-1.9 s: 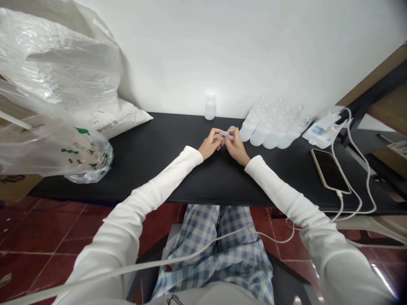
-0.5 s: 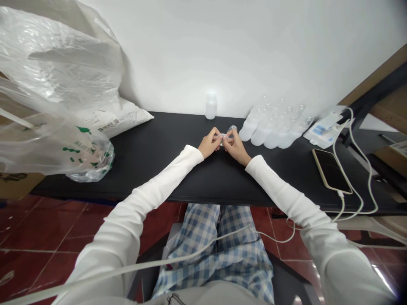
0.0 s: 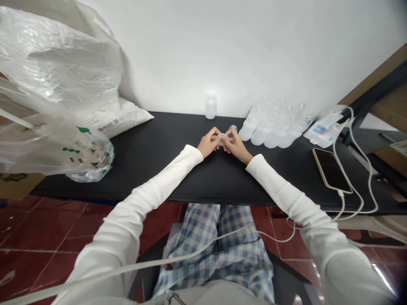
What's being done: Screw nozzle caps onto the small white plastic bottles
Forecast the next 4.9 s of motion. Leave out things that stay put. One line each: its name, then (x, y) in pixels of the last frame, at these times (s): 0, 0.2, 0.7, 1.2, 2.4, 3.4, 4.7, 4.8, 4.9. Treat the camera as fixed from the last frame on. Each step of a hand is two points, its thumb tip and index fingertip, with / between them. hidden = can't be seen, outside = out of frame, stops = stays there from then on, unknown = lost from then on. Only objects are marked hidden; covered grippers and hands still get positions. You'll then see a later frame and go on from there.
left hand: (224, 136)/(220, 138) (224, 135)/(220, 138) (226, 137)/(220, 139) (226, 141)/(220, 138) (224, 138)/(219, 139) (218, 137)/(220, 133) (215, 111)/(200, 105) (215, 110)/(203, 106) (215, 112)/(207, 108)
right hand: (221, 135)/(226, 137) (221, 134)/(226, 138) (219, 137)/(226, 139) (221, 138)/(226, 138) (220, 137)/(227, 139) (222, 135)/(221, 138) (226, 137)/(233, 142) (225, 136)/(233, 141) (225, 136)/(229, 137)

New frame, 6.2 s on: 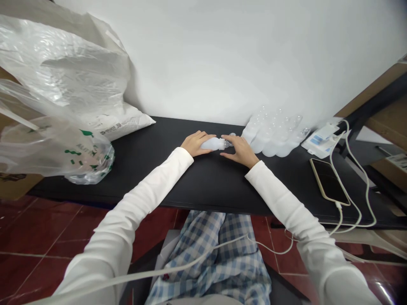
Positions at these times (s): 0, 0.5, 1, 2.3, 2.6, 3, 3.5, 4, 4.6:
white plastic bottle: (211, 144) (215, 145) (209, 137) (208, 145) (210, 154) (217, 149) (218, 150) (215, 145) (235, 128)
white screw collar ring: (221, 144) (224, 146) (220, 135) (219, 145) (222, 151) (227, 150) (228, 149) (225, 146) (238, 119)
clear nozzle tip: (227, 144) (227, 139) (227, 135) (225, 146) hidden hidden hidden (230, 146) (240, 114)
clear dome cap: (233, 136) (233, 136) (231, 141) (227, 146) (230, 151) (233, 150) (234, 150) (231, 146) (240, 113)
left hand: (212, 149)/(214, 136) (209, 146)/(219, 136) (210, 141)/(210, 129) (209, 150)/(214, 137) (216, 159)/(219, 152) (214, 152)/(222, 142) (212, 151)/(221, 142) (215, 148)/(216, 138) (238, 136)/(232, 130)
right hand: (220, 152)/(222, 137) (225, 140)/(229, 151) (234, 137)/(228, 134) (221, 153)/(220, 147) (222, 152)/(222, 148) (229, 139)/(231, 150) (231, 140)/(231, 150) (231, 139)/(229, 145) (228, 149)/(230, 160)

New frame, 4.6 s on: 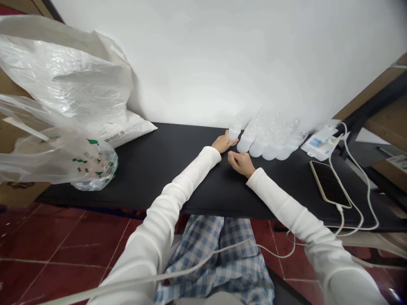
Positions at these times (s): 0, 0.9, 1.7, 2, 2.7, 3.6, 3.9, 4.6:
white plastic bottle: (246, 141) (246, 141) (246, 141) (246, 141) (220, 154) (213, 163) (216, 154) (201, 148)
white screw collar ring: hidden (251, 132) (251, 132) (245, 137) (231, 149) (228, 152) (230, 153) hidden
clear dome cap: hidden (254, 125) (254, 125) (250, 131) (238, 147) (235, 149) (236, 152) hidden
left hand: (238, 139)/(232, 134) (203, 144)/(207, 140) (204, 144)/(207, 141) (204, 144)/(207, 141) (221, 157)/(224, 145) (226, 155)/(224, 164) (221, 159)/(220, 148) (204, 137)/(205, 146)
right hand: (228, 153)/(230, 163) (221, 157)/(226, 164) (221, 156)/(225, 162) (243, 135)/(244, 124) (228, 143)/(231, 144) (226, 156)/(227, 144) (233, 146)/(228, 150) unknown

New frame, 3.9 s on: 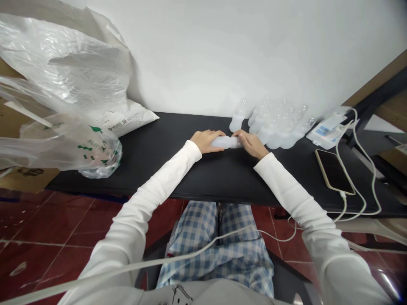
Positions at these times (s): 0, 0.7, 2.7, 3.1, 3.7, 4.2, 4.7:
white plastic bottle: (220, 142) (205, 136) (187, 115) stops
white screw collar ring: (233, 142) hidden (236, 138) (233, 139) (213, 135) (213, 132) (220, 136)
clear nozzle tip: (239, 141) hidden hidden hidden (218, 132) (218, 132) (224, 138)
clear dome cap: (240, 141) hidden (242, 137) (239, 139) (233, 130) (244, 137) (246, 142)
left hand: (225, 149)/(223, 137) (207, 125)/(208, 135) (234, 140)/(233, 142) (233, 140)/(228, 143) (212, 127)/(208, 133) (211, 124)/(210, 131) (223, 129)/(217, 137)

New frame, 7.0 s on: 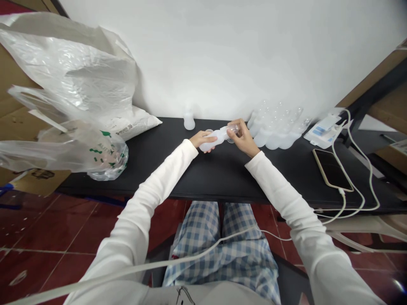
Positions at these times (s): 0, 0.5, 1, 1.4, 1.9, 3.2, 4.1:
white plastic bottle: (212, 141) (211, 140) (186, 131) (184, 128) (190, 123) stops
clear dome cap: (233, 129) (230, 138) (233, 132) (231, 136) (232, 138) (227, 137) (243, 143)
left hand: (220, 136)/(218, 141) (218, 147)/(216, 133) (189, 132)/(184, 131) (189, 135)/(183, 132) (197, 133)/(190, 129) (225, 132)/(220, 140) unknown
right hand: (226, 131)/(226, 127) (228, 130)/(228, 138) (230, 137)/(226, 135) (226, 139)/(226, 130) (226, 135)/(230, 135) (224, 133)/(226, 136) (244, 134)/(246, 131)

